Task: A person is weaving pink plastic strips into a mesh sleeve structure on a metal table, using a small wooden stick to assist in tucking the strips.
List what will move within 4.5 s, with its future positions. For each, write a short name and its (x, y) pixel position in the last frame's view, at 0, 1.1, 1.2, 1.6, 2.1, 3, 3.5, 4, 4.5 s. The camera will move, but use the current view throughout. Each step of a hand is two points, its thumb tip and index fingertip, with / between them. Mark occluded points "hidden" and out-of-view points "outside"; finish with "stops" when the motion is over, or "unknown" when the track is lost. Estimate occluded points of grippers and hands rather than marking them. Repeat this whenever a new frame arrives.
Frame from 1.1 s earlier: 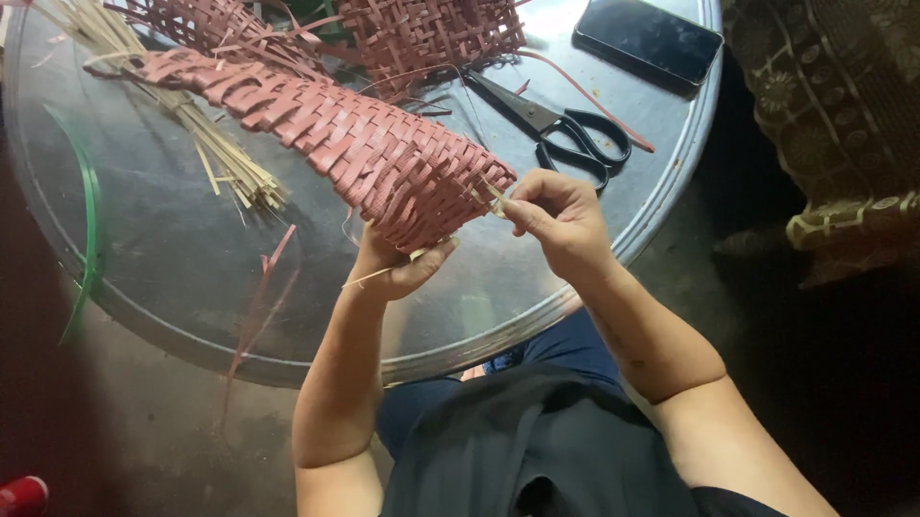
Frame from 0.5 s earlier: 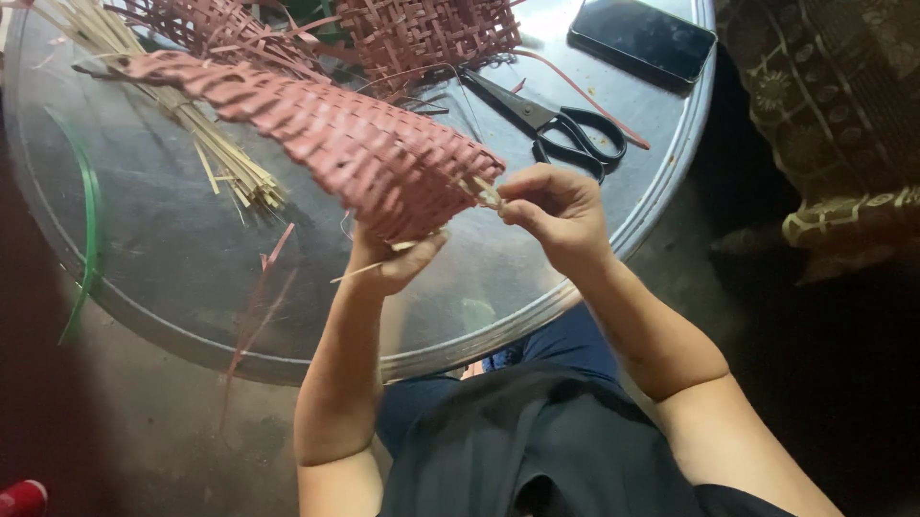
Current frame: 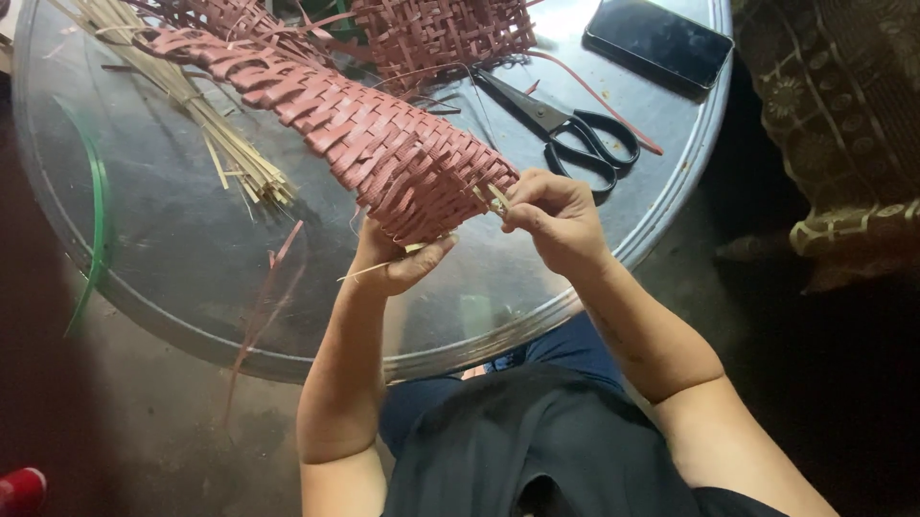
pink woven mesh sleeve: (377, 144) (383, 139) (384, 135) (386, 141) (373, 150) (410, 133) (415, 138) (394, 149) (403, 157)
small wooden stick: (497, 198) (493, 195) (494, 195) (498, 197) (502, 176) (509, 139) (499, 169) (492, 188) (493, 187)
left hand: (440, 242)/(433, 202) (454, 218)/(450, 182) (454, 221)/(451, 189) (458, 225)/(454, 186) (475, 219)/(453, 206) (467, 204)/(453, 173) (448, 219)/(445, 200) (449, 207)/(448, 203) (300, 170)/(303, 176)
right hand: (505, 209)/(510, 209) (500, 208)/(501, 172) (496, 212)/(499, 176) (503, 196)/(510, 165) (468, 238)/(477, 167) (505, 183)/(507, 161) (599, 112)/(603, 95) (476, 111)/(479, 99) (515, 71)/(506, 72)

